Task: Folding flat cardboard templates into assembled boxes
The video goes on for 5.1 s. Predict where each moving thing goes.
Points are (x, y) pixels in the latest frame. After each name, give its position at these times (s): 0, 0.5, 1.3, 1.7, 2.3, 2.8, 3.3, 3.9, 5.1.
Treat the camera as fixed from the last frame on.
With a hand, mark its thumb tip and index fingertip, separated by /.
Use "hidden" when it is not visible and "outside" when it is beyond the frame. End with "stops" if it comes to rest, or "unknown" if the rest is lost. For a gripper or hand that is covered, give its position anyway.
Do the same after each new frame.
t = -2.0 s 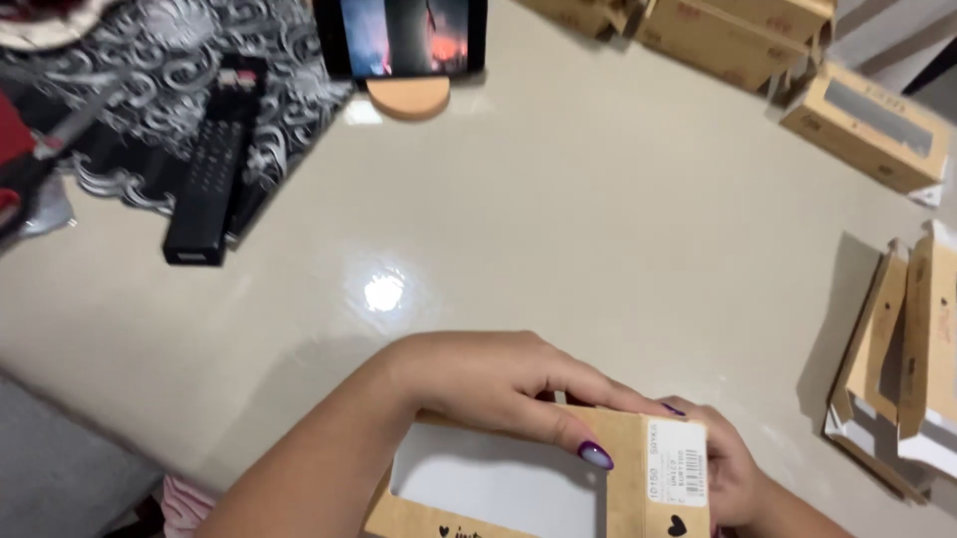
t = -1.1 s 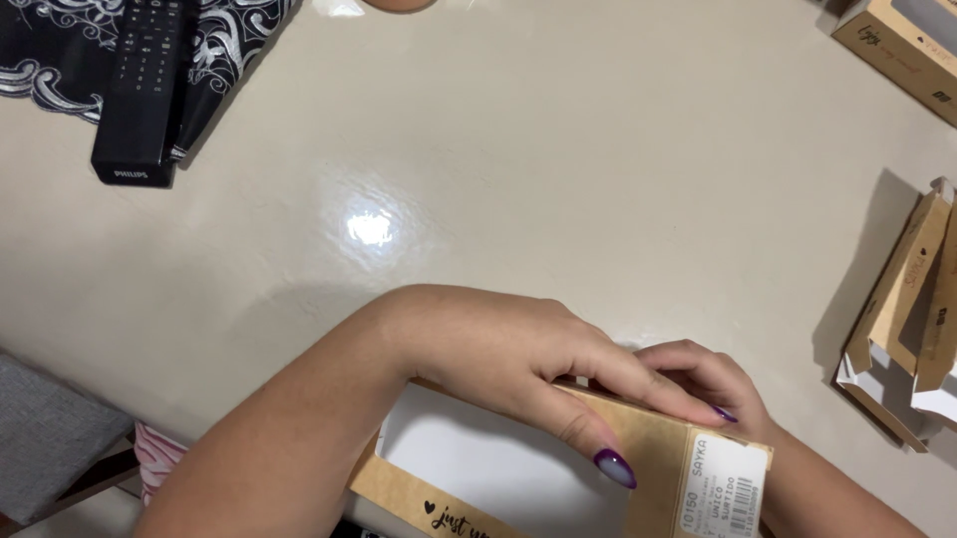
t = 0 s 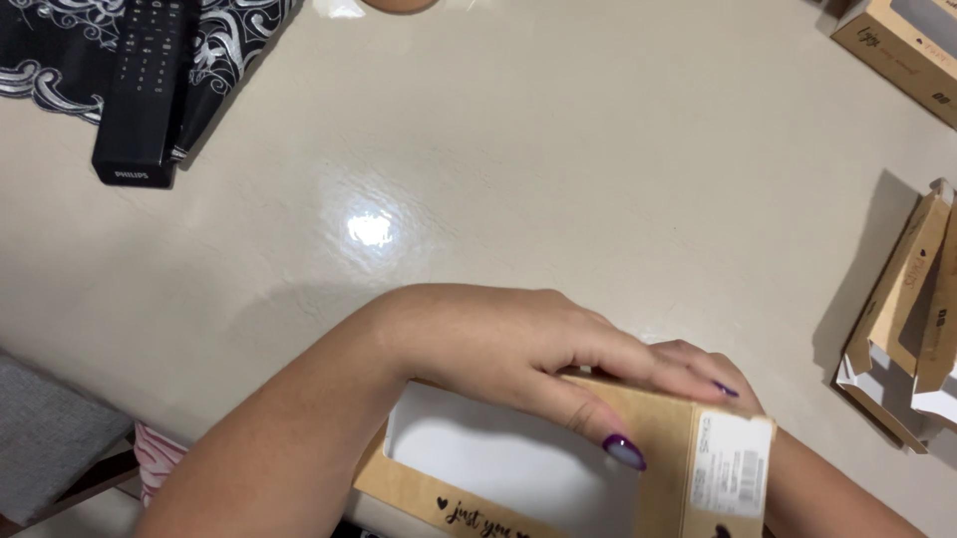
kraft cardboard window box: (553, 469) (566, 330) (701, 192) (724, 204) (725, 205) (710, 207) (707, 219) (752, 203) (757, 204)
left hand: (627, 432)/(722, 399) (620, 252)/(634, 199) (532, 173)/(539, 176) (558, 185)/(574, 165) (573, 189)/(582, 164) (575, 206)/(569, 181) (568, 237)/(577, 213) (574, 203)/(606, 142) (637, 209)/(590, 188)
right hand: (682, 385)/(638, 343) (760, 382)/(661, 303) (756, 277)/(759, 242) (756, 276)/(770, 249) (751, 273)/(764, 245) (747, 271)/(754, 246) (796, 240)/(764, 224) (814, 234)/(772, 214) (796, 248)/(774, 232)

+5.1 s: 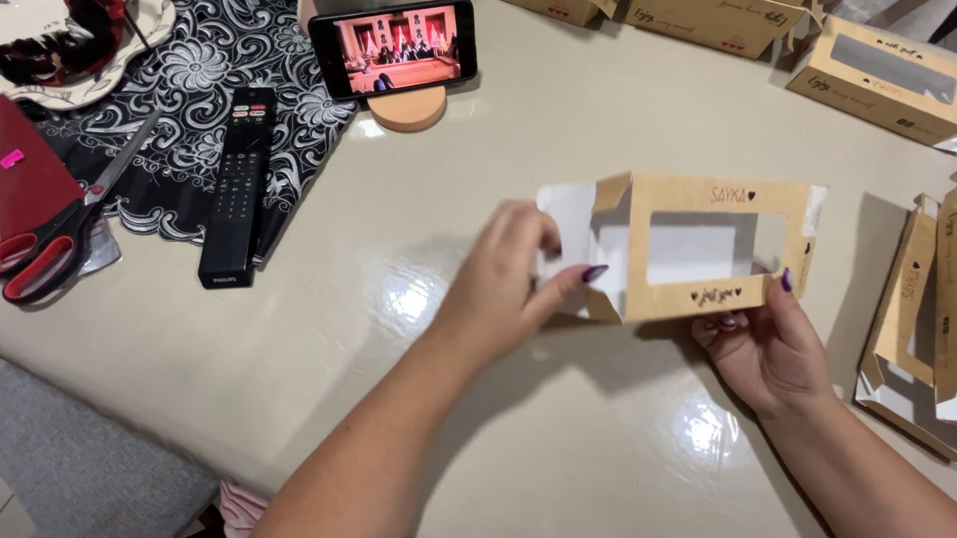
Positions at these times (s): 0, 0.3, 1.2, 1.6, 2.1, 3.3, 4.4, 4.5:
kraft cardboard window box: (706, 248) (673, 275) (706, 292) (728, 259) (740, 259) (734, 266) (735, 283) (719, 291)
left hand: (587, 267)/(556, 254) (567, 253)/(567, 225) (593, 303)/(616, 281) (612, 313)/(596, 298) (668, 368)/(638, 336) (640, 349)/(598, 365) (616, 358)/(612, 290) (591, 302)/(586, 243)
right hand: (766, 279)/(746, 266) (752, 285)/(728, 262) (760, 286)/(735, 261) (761, 282)/(734, 250) (775, 280)/(748, 267) (777, 284)/(751, 281) (753, 315)/(712, 278) (748, 333)/(701, 292)

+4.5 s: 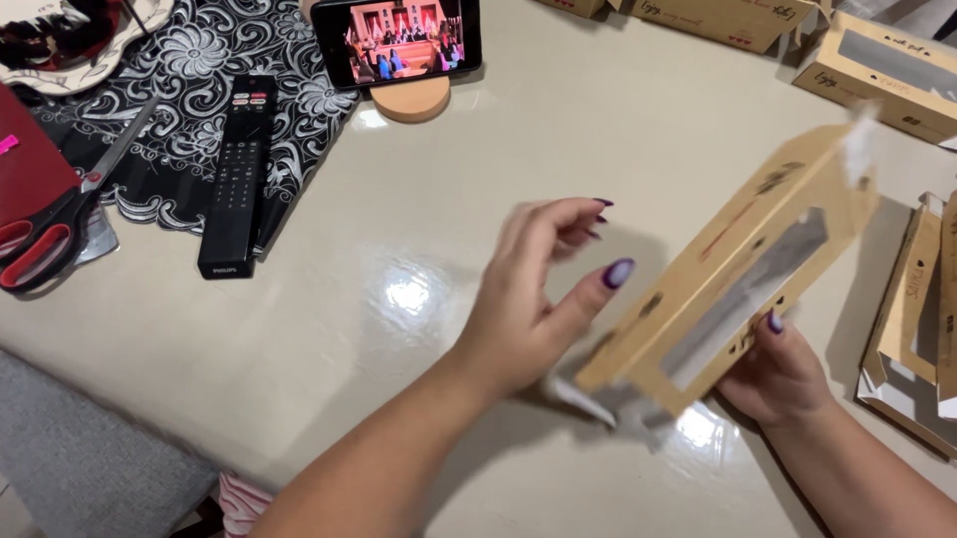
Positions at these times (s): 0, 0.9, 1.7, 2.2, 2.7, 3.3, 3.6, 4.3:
kraft cardboard window box: (733, 276) (675, 314) (627, 383) (657, 296) (660, 258) (680, 244) (684, 252) (669, 273)
left hand: (613, 278)/(606, 222) (628, 311)/(632, 303) (624, 281)/(616, 320) (623, 300)/(622, 314) (608, 252)/(606, 286) (605, 241)/(638, 274) (625, 277)/(654, 278) (640, 318)/(647, 296)
right hand: (761, 318)/(714, 278) (700, 352)/(665, 319) (706, 335)/(661, 336) (702, 336)/(663, 335) (696, 348)/(661, 324) (726, 342)/(667, 324) (738, 334)/(681, 295) (712, 317)/(658, 322)

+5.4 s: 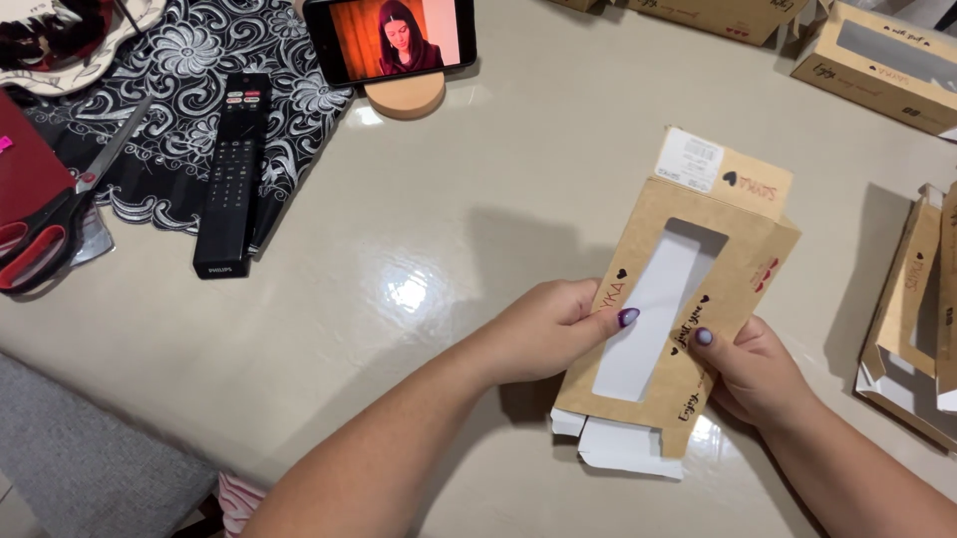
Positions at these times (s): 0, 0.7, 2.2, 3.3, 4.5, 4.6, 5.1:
kraft cardboard window box: (673, 306) (637, 255) outside (629, 294) (662, 266) (658, 262) (664, 208)
kraft cardboard window box: (948, 299) (948, 299) (948, 299) (629, 319) (654, 278) (650, 274) (652, 222)
kraft cardboard window box: (909, 312) (909, 312) (909, 312) (624, 332) (651, 286) (646, 282) (648, 235)
left hand: (625, 313)/(641, 318) (596, 260)/(616, 262) (579, 237)/(599, 248) (604, 244)/(589, 218) (600, 249)/(618, 249) (595, 242)/(611, 246) (408, 177)/(384, 144)
right hand: (697, 334)/(665, 302) (689, 331)/(656, 300) outside (679, 344)/(694, 250) (721, 289)/(703, 264) (713, 293)/(698, 265) (688, 313)/(681, 292)

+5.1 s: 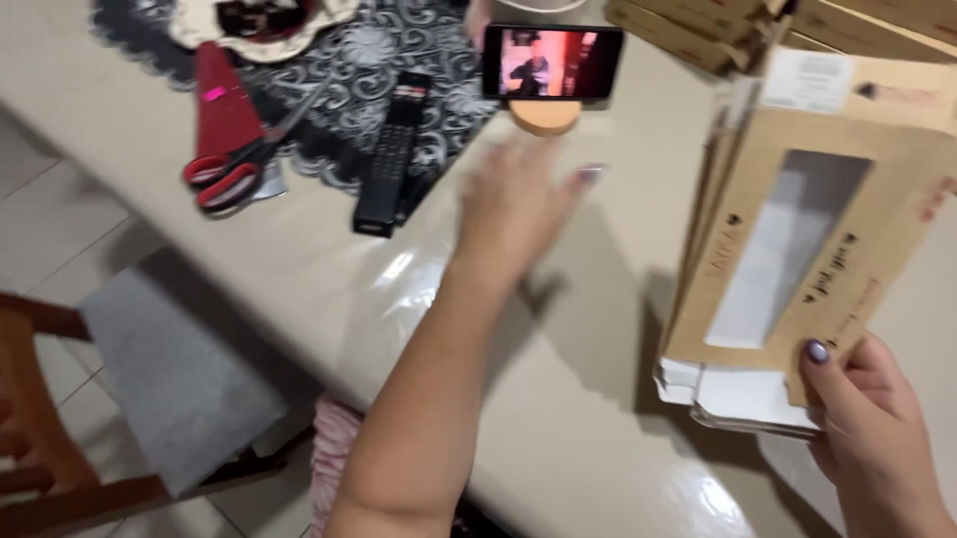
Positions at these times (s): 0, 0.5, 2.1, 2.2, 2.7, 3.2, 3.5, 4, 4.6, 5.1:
kraft cardboard window box: (804, 247) (586, 223) (333, 190) (417, 118) stops
kraft cardboard window box: (778, 262) (580, 238) (339, 207) (372, 194) stops
kraft cardboard window box: (766, 273) (577, 252) (355, 218) (358, 209) stops
black TV remote control: (393, 152) (393, 152) (321, 180) (321, 186) (315, 168) (282, 224) (286, 220) (311, 175) (298, 172) (189, 144)
left hand: (587, 175)/(558, 146) (413, 191)/(377, 142) (300, 234)/(276, 174) (308, 234)/(288, 181) (318, 205)/(285, 161) (333, 201)/(292, 162) (322, 207)/(299, 165) (382, 163)/(350, 137) (355, 162)/(323, 118) (251, 120)/(215, 90)
right hand: (809, 344)/(800, 326) (644, 296)/(624, 275) (418, 195)/(428, 174) (443, 204)/(444, 180) unknown

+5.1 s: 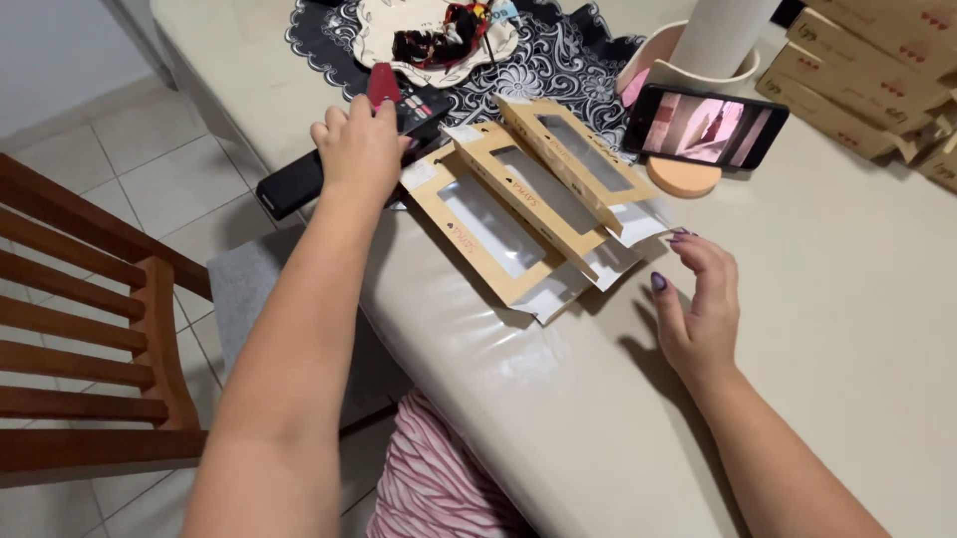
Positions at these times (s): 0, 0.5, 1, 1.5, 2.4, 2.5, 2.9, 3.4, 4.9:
kraft cardboard window box: (580, 161) (580, 161) (580, 161) (512, 212) (943, 444) (949, 469) (883, 484) (896, 498) outside
kraft cardboard window box: (531, 199) (531, 199) (531, 199) (485, 230) (907, 422) (936, 455) (870, 479) (879, 501) outside
kraft cardboard window box: (486, 229) (486, 229) (486, 229) (460, 241) (864, 405) (907, 444) (848, 476) (855, 500) outside
black TV remote control: (351, 155) (389, 136) (393, 134) (393, 134) (393, 134) (393, 134) (393, 134) (393, 134) hidden
left hand: (407, 143)/(385, 114) (427, 134)/(426, 105) (417, 224)/(403, 213) (500, 220)/(468, 214) (919, 430)/(858, 320) outside/(920, 363) (922, 455)/(908, 424) (900, 413)/(885, 428) (842, 393)/(851, 415)
right hand: (662, 276)/(673, 246) (660, 272)/(674, 247) (636, 178)/(621, 159) (548, 274)/(538, 231) outside outside outside/(949, 481) outside outside

